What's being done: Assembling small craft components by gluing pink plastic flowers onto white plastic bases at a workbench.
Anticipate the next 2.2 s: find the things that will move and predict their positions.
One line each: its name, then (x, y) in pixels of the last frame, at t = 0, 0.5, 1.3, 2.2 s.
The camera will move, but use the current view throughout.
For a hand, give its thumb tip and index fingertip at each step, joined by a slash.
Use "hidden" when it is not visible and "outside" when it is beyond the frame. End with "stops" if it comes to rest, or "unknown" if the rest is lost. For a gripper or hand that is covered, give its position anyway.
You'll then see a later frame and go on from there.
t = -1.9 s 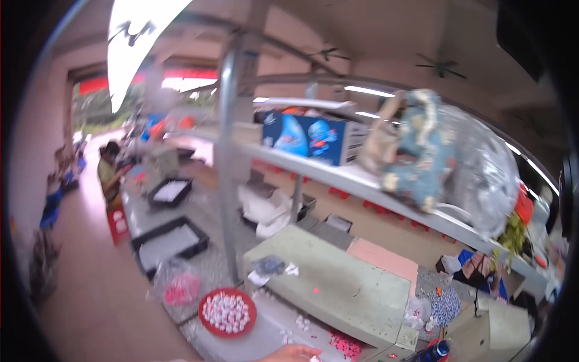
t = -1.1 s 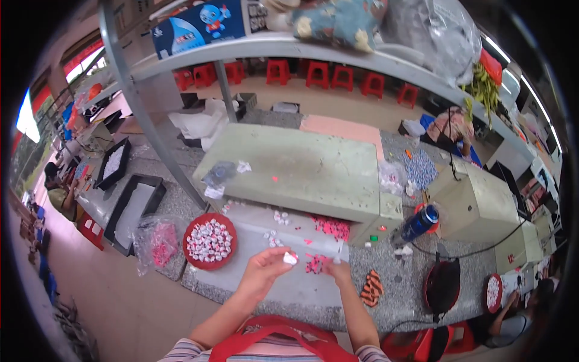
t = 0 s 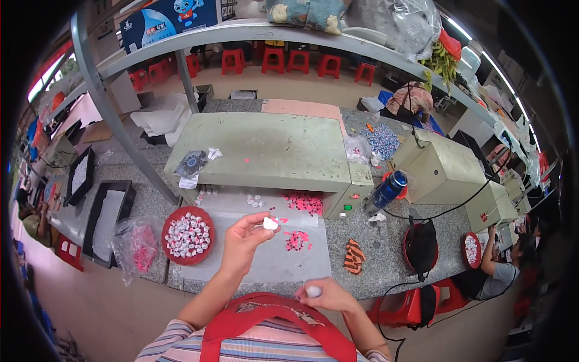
small glue bottle: (313, 291) (331, 242) (321, 240) (317, 233)
white plastic base: (270, 224) (290, 231) stops
small pink plastic piece: hidden (296, 240) (295, 234) (290, 227)
left hand: (270, 234)/(269, 215) (288, 240)/(288, 220) (288, 238)/(290, 224) (284, 238)/(285, 223)
right hand: (307, 303)/(299, 299) (301, 245)/(305, 238) (295, 240)/(299, 229) (290, 241)/(296, 227)

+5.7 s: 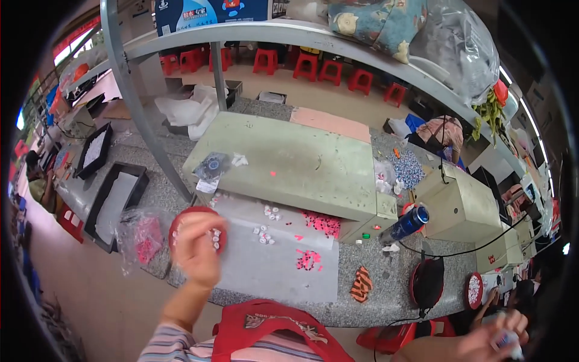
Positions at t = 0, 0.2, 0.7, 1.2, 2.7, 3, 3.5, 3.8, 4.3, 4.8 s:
small glue bottle: (508, 344) (387, 292) (329, 260) (343, 247) (335, 296) (333, 297) (340, 297) (340, 298) (338, 301) (341, 295)
white plastic base: hidden hidden (288, 243) (302, 240) (300, 246) stops
left hand: (216, 233)/(212, 218) (262, 249)/(263, 243) (285, 245)/(289, 236) (293, 240)/(301, 224) (299, 257)/(298, 236) stops
right hand: (508, 344)/(515, 332) (379, 288)/(386, 280) (326, 267)/(330, 255) (344, 251)/(342, 232) (321, 291)/(336, 281) (318, 291)/(331, 281) (325, 285)/(341, 277) (325, 288)/(342, 280) (326, 290)/(341, 282) (328, 288)/(341, 276)

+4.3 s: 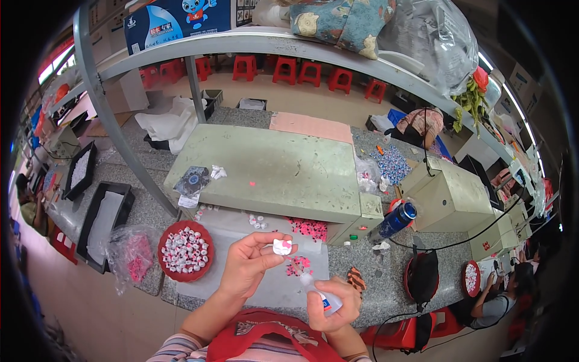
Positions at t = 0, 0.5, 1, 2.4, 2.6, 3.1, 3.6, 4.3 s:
small glue bottle: (324, 299) (327, 293) (319, 272) (327, 273) (326, 274) (321, 275) (318, 273) (315, 272)
white plastic base: (282, 247) (282, 245) (295, 263) (296, 260) (296, 261) (293, 260) (291, 257) (288, 258)
left hand: (280, 259)/(280, 236) (280, 257)/(280, 234) (291, 271)/(293, 255) (292, 269)/(294, 252) (291, 269)/(296, 253) (290, 262)/(295, 252) (287, 263)/(291, 250) (286, 262)/(288, 248)
right hand: (311, 288)/(324, 280) (314, 286)/(325, 274) (313, 272)/(316, 272) (302, 267)/(307, 261) (303, 269)/(308, 261) (297, 266)/(302, 257) (296, 266)/(299, 255) (293, 265)/(296, 255)

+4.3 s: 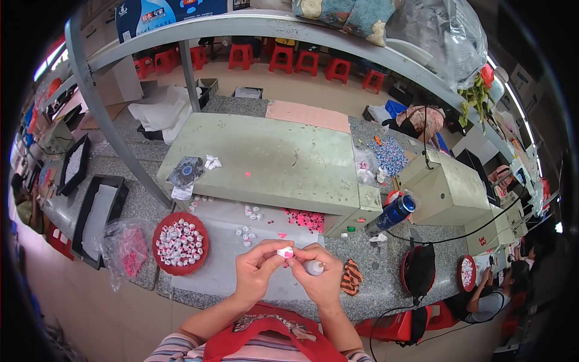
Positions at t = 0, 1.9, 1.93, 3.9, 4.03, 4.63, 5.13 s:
small glue bottle: (313, 267) (324, 270) (324, 270) (350, 280) (350, 272) (351, 275) (350, 265)
orange and black striped cloth: (351, 278) (351, 278) (351, 278) (351, 278) (343, 270) (335, 271) (322, 273)
left hand: (284, 257)/(286, 242) (289, 264)/(295, 245) (289, 264)/(295, 245) (185, 244)/(183, 241) (184, 245)/(184, 242) (253, 238)/(253, 235) (268, 254)/(272, 245)
right hand: (291, 260)/(294, 249) (298, 262)/(302, 249) (297, 263)/(301, 249) (345, 280)/(349, 277) (341, 275)/(344, 273) (340, 270)/(342, 268) (338, 264)/(346, 257)

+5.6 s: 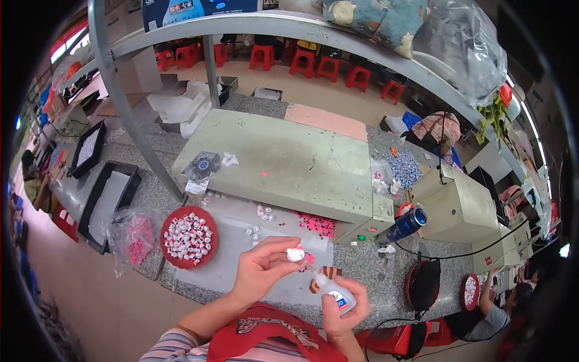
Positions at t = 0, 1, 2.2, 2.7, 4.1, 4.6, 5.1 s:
small glue bottle: (336, 295) (323, 301) (329, 305) (329, 304) (322, 261) (329, 274) (327, 280)
white plastic base: (295, 254) (292, 257) (288, 257) (287, 257) (281, 252) (298, 261) (298, 266)
left hand: (293, 266)/(294, 242) (289, 266)/(291, 246) (284, 268)/(286, 246) (283, 268)/(286, 245) (278, 262)/(279, 243) (293, 268)/(298, 252) (295, 272)/(302, 258)
right hand: (327, 293)/(338, 279) (310, 296)/(323, 285) (316, 299)/(327, 289) (315, 299)/(326, 287) (312, 260)/(314, 257) (305, 271)/(308, 265) (303, 273)/(307, 263)

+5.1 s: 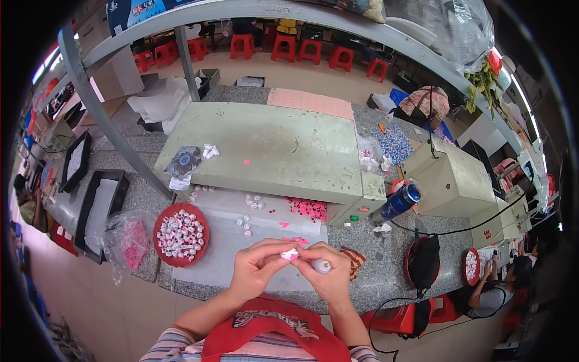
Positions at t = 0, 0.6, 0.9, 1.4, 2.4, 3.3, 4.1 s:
small glue bottle: (321, 266) (317, 265) (312, 259) (323, 260) (306, 245) (325, 289) (319, 290)
left hand: (287, 260)/(292, 246) (285, 260)/(290, 246) (281, 255)/(285, 241) (284, 258)/(285, 239) (229, 237)/(228, 228) (285, 251)/(282, 228) (284, 251)/(281, 231)
right hand: (295, 261)/(299, 250) (292, 260)/(297, 252) (289, 255)/(293, 248) (295, 259)/(300, 245) (293, 248)/(297, 243) (309, 280)/(324, 268) (305, 281)/(317, 271)

